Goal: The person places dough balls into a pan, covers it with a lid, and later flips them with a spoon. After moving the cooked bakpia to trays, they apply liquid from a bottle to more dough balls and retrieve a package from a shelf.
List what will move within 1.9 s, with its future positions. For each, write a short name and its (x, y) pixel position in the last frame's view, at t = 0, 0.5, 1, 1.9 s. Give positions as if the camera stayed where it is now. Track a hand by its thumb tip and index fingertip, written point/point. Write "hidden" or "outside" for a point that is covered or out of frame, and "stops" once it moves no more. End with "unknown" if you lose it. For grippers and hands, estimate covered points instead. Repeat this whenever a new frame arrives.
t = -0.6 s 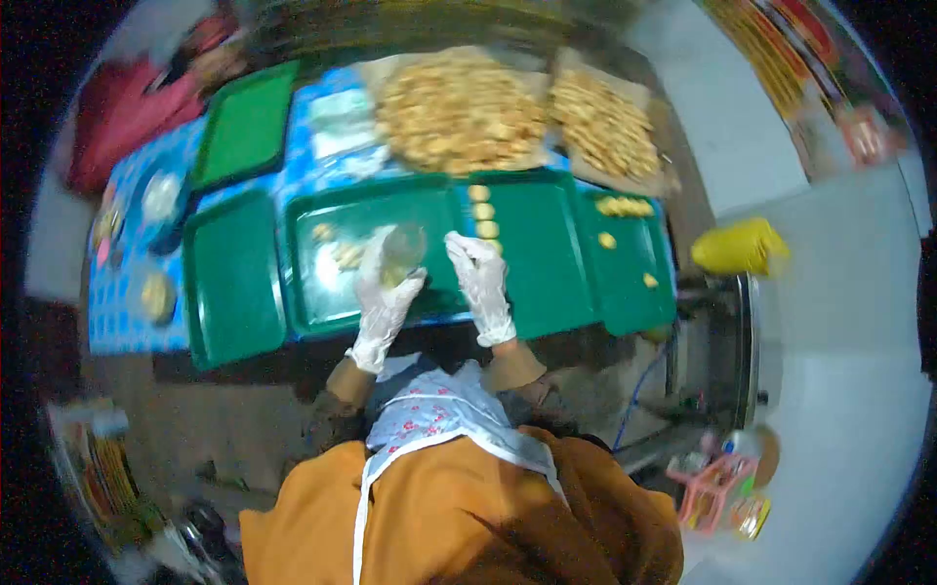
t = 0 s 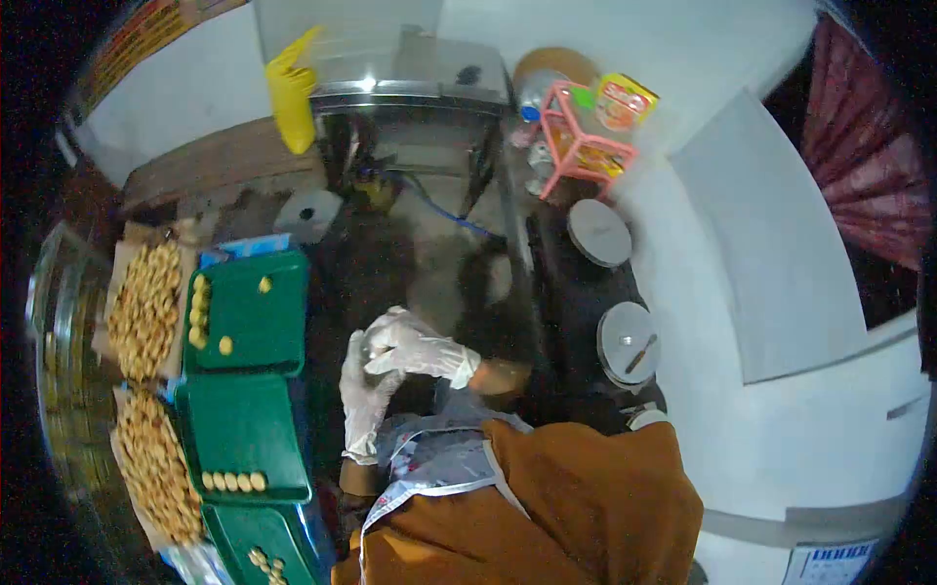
clear plastic cup of yellow oil: (376, 358) (539, 237) (612, 135) (593, 119)
left hand: (395, 376)/(356, 337) (383, 279)/(366, 266) (472, 130)/(464, 123) (523, 108)/(517, 105)
right hand: (371, 375)/(383, 366) (542, 223)/(545, 230) (623, 125)/(621, 128) (600, 121)/(600, 122)

